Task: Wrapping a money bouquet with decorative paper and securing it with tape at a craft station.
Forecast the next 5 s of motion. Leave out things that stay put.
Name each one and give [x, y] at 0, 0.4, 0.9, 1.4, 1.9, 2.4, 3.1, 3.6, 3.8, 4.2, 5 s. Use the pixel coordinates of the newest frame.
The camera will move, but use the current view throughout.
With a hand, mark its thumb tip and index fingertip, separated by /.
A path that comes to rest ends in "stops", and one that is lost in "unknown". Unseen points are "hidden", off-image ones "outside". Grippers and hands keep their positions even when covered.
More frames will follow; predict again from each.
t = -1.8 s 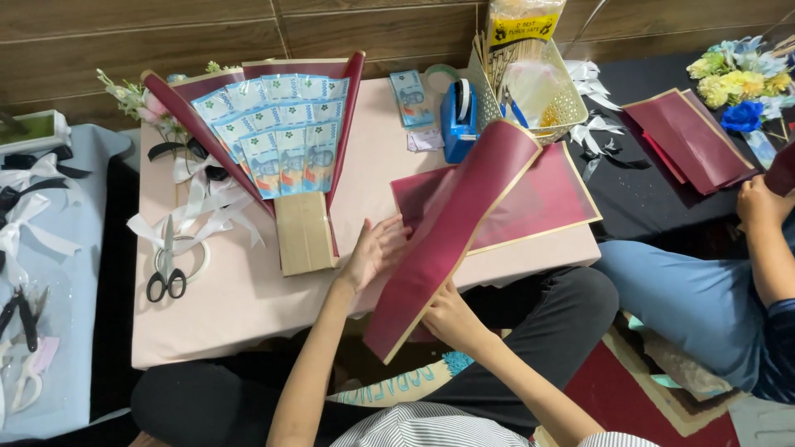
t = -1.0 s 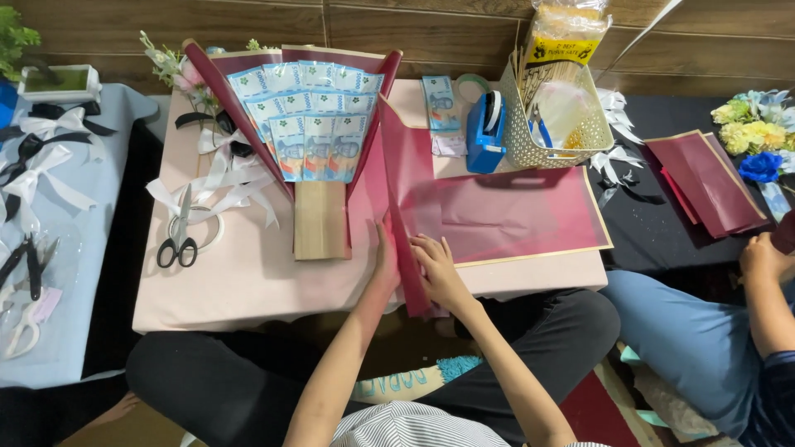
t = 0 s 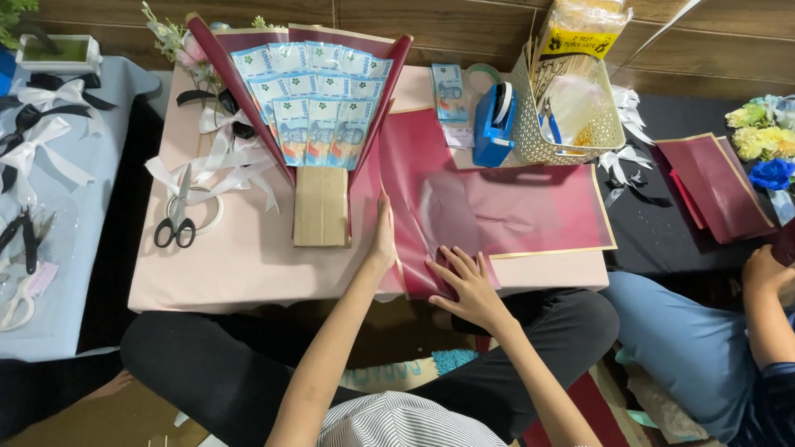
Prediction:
maroon wrapping paper sheet with gold edge: [429, 205] [444, 214] [445, 208] [452, 204] [455, 204] [446, 208] stops
left hand: [378, 196]/[377, 191] [407, 224]/[386, 189] [421, 202]/[406, 180] [471, 234]/[443, 191] [472, 243]/[453, 199] [450, 243]/[437, 198] stops
right hand: [428, 300]/[427, 264] [444, 327]/[442, 278] [491, 278]/[491, 258] [497, 261]/[511, 229] [501, 260]/[512, 234] [474, 264]/[472, 248] [456, 238]/[449, 223] [457, 239]/[450, 224] [457, 240]/[450, 225] [457, 240]/[450, 224] [499, 132]/[501, 135]

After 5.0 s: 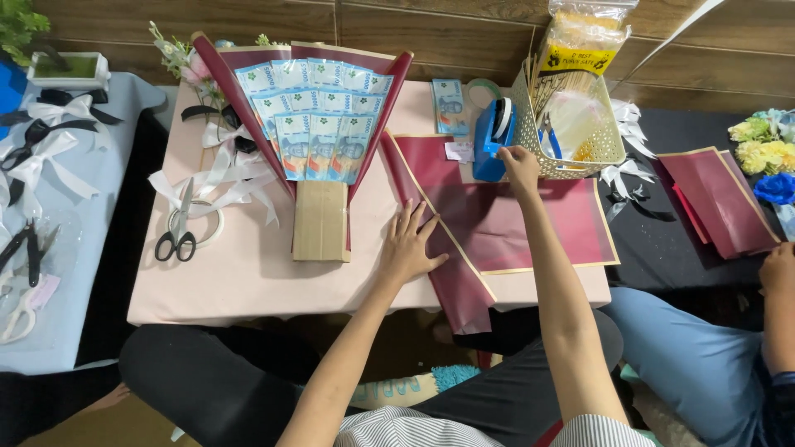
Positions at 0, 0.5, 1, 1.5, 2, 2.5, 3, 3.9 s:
right hand: [499, 146]/[500, 149] [501, 144]/[503, 149] [498, 159]/[500, 164] [494, 163]/[496, 168] [498, 168]/[499, 172] [471, 216]/[467, 212] [462, 235]/[443, 193] [446, 236]/[443, 189]

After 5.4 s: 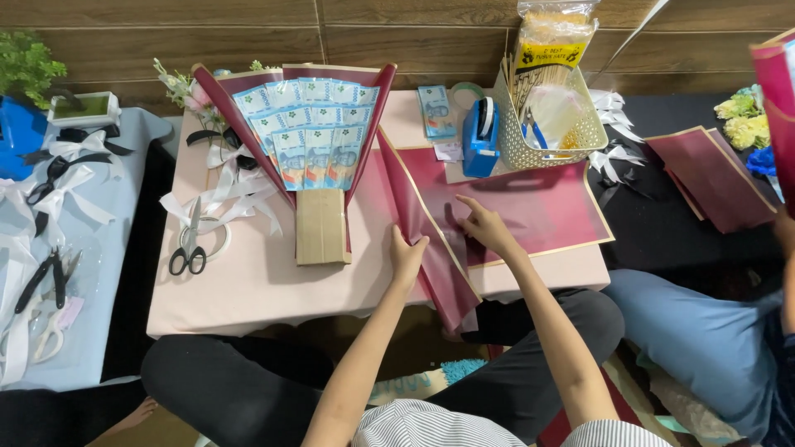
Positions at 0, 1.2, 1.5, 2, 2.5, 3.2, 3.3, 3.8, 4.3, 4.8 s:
maroon wrapping paper sheet with gold edge: [429, 230] [250, 203] [213, 240] [242, 234] [324, 196] [316, 206] [315, 207] [311, 212] [314, 200] [305, 203]
money bouquet with cardboard handle: [313, 154] [313, 154] [305, 149] [339, 142] [393, 150] [377, 164] [372, 166] [365, 176] [369, 179] [357, 177]
left hand: [429, 237]/[395, 221] [276, 237]/[240, 222] [236, 262]/[193, 249] [258, 255]/[221, 239] [339, 209]/[317, 195] [330, 230]/[289, 205] [333, 232]/[294, 208] [333, 246]/[298, 212] [336, 237]/[319, 209] [327, 242]/[314, 214]
right hand: [461, 222]/[457, 198] [350, 211]/[355, 210] [318, 215]/[341, 208] [350, 216]/[375, 204] [406, 220]/[413, 217] [386, 229]/[403, 227] [384, 229]/[400, 228] [373, 239]/[397, 234] [379, 243]/[405, 229] [366, 241]/[390, 225]

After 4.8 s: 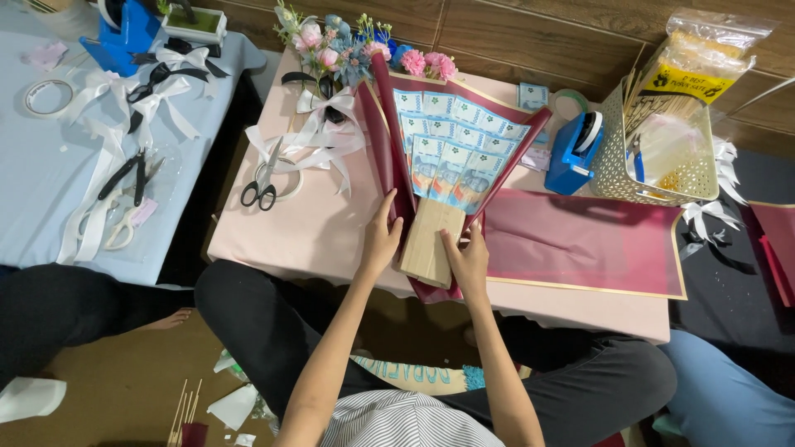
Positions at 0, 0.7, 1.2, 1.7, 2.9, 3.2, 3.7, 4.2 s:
maroon wrapping paper sheet with gold edge: [390, 174] [386, 190] [388, 186] [387, 183] [387, 185] [382, 185] stops
money bouquet with cardboard handle: [450, 163] [447, 177] [448, 168] [450, 164] [440, 166] stops
left hand: [400, 219]/[396, 188] [400, 240]/[393, 205] [404, 239]/[396, 207] [398, 232]/[391, 199] [396, 227]/[381, 215] [393, 227]/[381, 215] [393, 230]/[384, 217] [395, 229]/[389, 218]
right hand: [441, 230]/[466, 220] [441, 247]/[462, 238] [444, 236]/[465, 229] [442, 231]/[461, 224] [435, 237]/[453, 227] [433, 237]/[452, 229] [433, 238]/[462, 221] [431, 236]/[465, 216]

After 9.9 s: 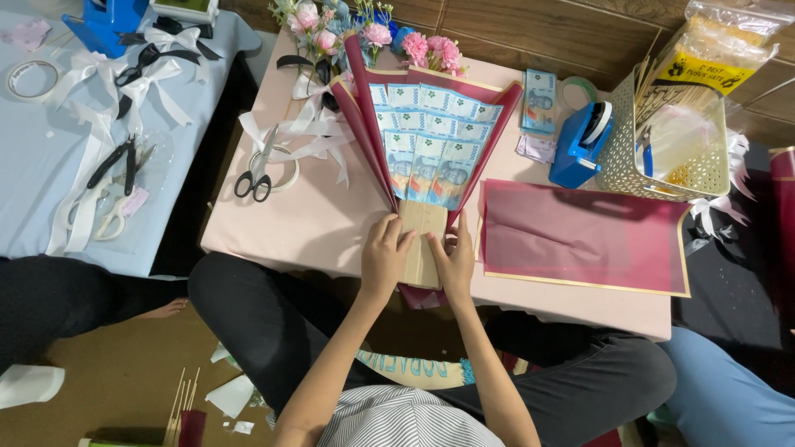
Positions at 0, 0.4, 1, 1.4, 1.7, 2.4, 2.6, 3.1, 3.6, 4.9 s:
left hand: [414, 233]/[402, 223] [416, 233]/[403, 223] [401, 226]/[398, 213] [400, 225]/[395, 207] [402, 225]/[395, 208] [403, 227]/[401, 213] [402, 227]/[400, 212] [404, 227]/[401, 213] [411, 231]/[399, 216] [411, 231]/[399, 214]
right hand: [429, 233]/[467, 211] [428, 234]/[469, 211] [432, 234]/[473, 213] [431, 226]/[473, 204] [432, 227]/[474, 205] [430, 227]/[473, 204] [429, 227]/[474, 205] [429, 226]/[474, 203] [439, 226]/[476, 201] [598, 144]/[597, 148]

